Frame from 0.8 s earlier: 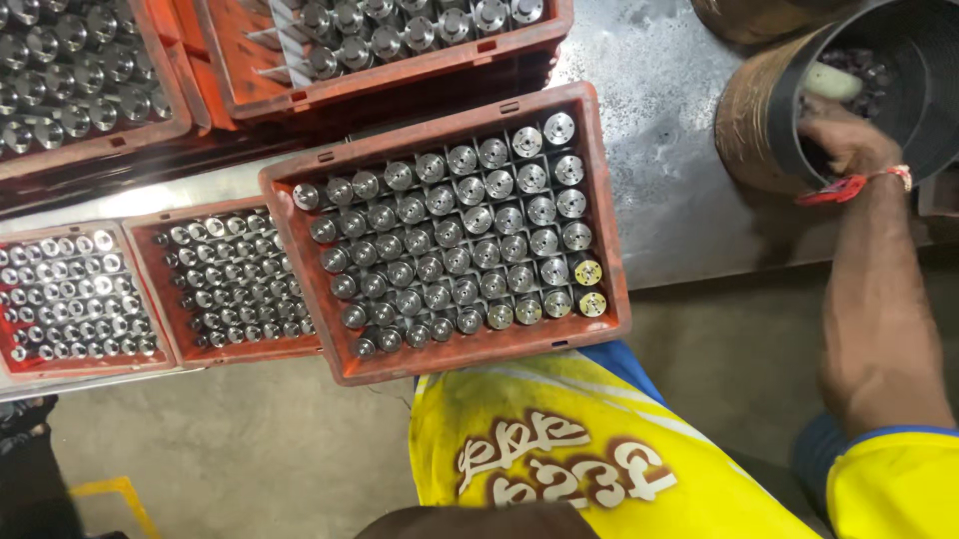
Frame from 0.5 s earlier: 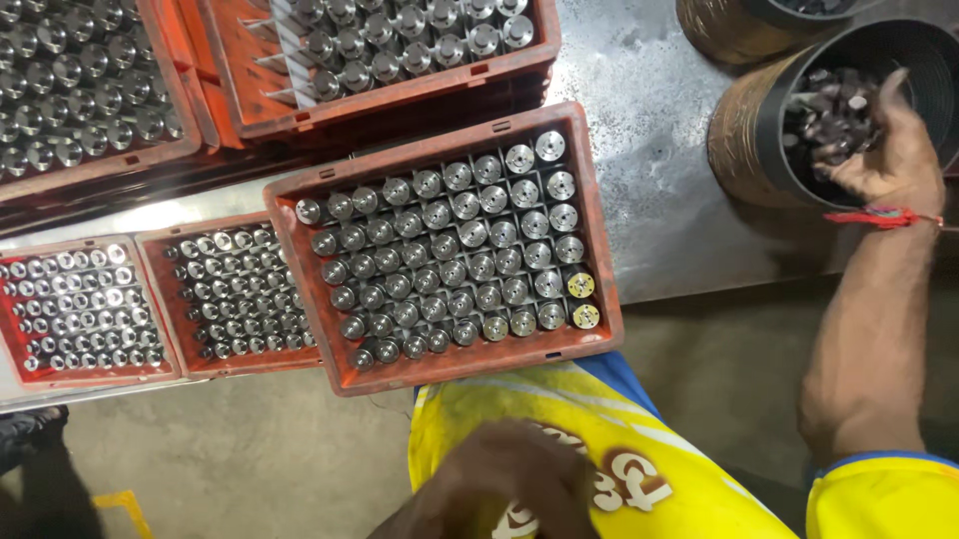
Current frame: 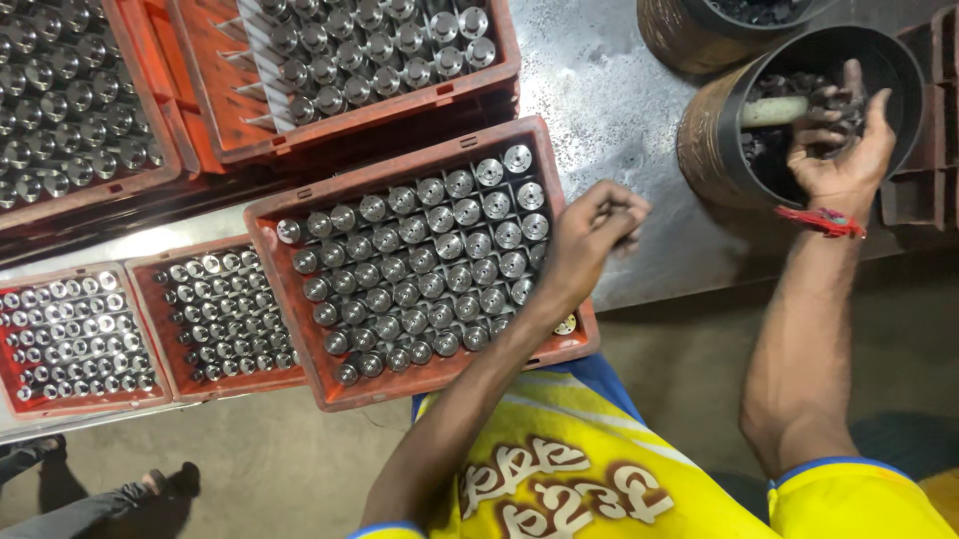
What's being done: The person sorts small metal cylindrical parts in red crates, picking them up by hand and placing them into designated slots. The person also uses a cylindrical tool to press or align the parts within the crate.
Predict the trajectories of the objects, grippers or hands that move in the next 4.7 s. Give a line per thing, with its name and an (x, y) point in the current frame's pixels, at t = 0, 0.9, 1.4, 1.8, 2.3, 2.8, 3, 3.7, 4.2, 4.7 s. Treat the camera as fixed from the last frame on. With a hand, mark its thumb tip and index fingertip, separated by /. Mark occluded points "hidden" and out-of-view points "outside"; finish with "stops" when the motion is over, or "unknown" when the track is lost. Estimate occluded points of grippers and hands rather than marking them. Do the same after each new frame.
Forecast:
handful of small dark metal caps: (836, 114) (551, 219) (349, 311) (305, 321) (299, 323) (279, 336) (279, 337) (266, 342) (290, 353) (277, 343)
small round metal cap: hidden hidden hidden hidden (310, 242) (288, 232) stops
left hand: (636, 210)/(642, 211) (536, 157)/(581, 140) (345, 265)/(368, 253) (274, 296)/(289, 279) (269, 304)/(280, 279) (251, 319)/(258, 294) (251, 320)/(257, 295) (239, 325)/(246, 306) (262, 336)/(265, 313) (249, 327)/(250, 304)
right hand: (901, 65)/(858, 50) (554, 204)/(529, 196) (310, 344)/(314, 318) (377, 242)/(379, 233) (378, 220)/(385, 216) (363, 209)/(357, 212) (372, 202)/(366, 199) (402, 252)/(389, 243) (426, 318)/(424, 307) (395, 207)/(392, 204)

